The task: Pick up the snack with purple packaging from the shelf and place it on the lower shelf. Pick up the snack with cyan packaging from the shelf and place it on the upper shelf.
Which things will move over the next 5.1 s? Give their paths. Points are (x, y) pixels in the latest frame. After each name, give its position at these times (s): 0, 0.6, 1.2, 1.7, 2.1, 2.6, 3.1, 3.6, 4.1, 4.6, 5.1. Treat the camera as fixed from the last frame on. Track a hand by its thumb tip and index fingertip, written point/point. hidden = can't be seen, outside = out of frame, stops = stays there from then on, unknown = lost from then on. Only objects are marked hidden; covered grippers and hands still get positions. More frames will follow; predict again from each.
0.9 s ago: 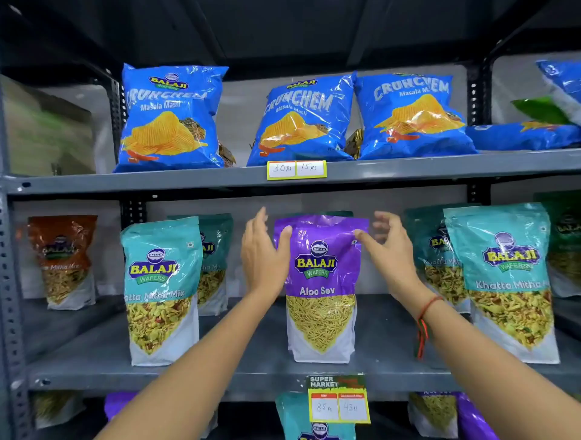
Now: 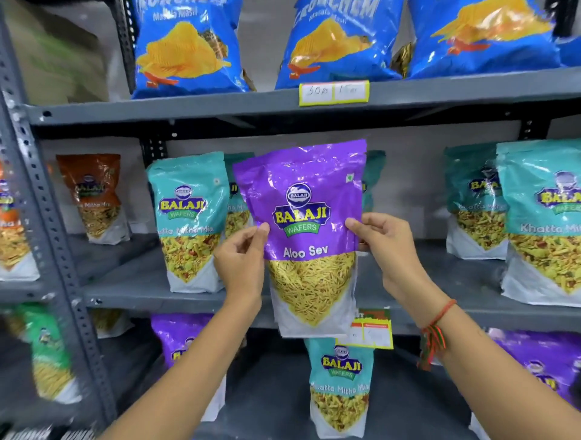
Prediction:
purple Balaji Aloo Sev pouch: (306, 239) (245, 388) (257, 380) stops
cyan Balaji Khatta Mitha Mix pouch: (340, 383) (340, 383) (340, 383) (340, 383) (339, 376) (357, 428) (352, 248) (339, 227) (338, 229) (352, 228) (356, 227)
left hand: (264, 227)/(265, 229) (209, 376)/(210, 380) (233, 371)/(232, 377) (306, 372)/(299, 366) (312, 371)/(311, 374) (319, 419)/(314, 421) (302, 229)/(305, 235) (303, 205)/(304, 207) (328, 283)/(311, 252) (349, 290)/(328, 259) (335, 275)/(308, 245)
right hand: (348, 221)/(343, 223) (277, 377)/(275, 381) (286, 373)/(294, 387) (369, 376)/(368, 367) (369, 380)/(369, 385) (395, 424)/(394, 434) (392, 233)/(395, 243) (372, 217)/(371, 221) (349, 279)/(359, 250) (361, 292)/(363, 254) (362, 263)/(395, 234)

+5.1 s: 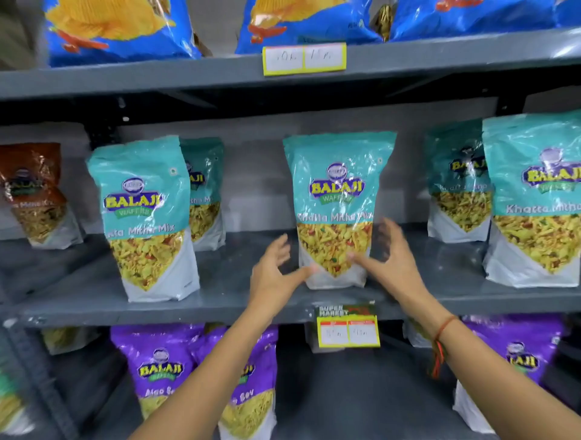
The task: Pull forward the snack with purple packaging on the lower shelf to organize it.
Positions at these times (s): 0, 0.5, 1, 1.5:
purple Balaji Aloo Sev pouch: (249, 385) (249, 385) (240, 384) (294, 374)
left hand: (317, 271)/(286, 238) (215, 370)/(210, 366) outside/(222, 420) (295, 415)/(278, 398)
right hand: (345, 256)/(379, 221) (265, 387)/(276, 368) outside/(262, 408) (307, 425)/(316, 390)

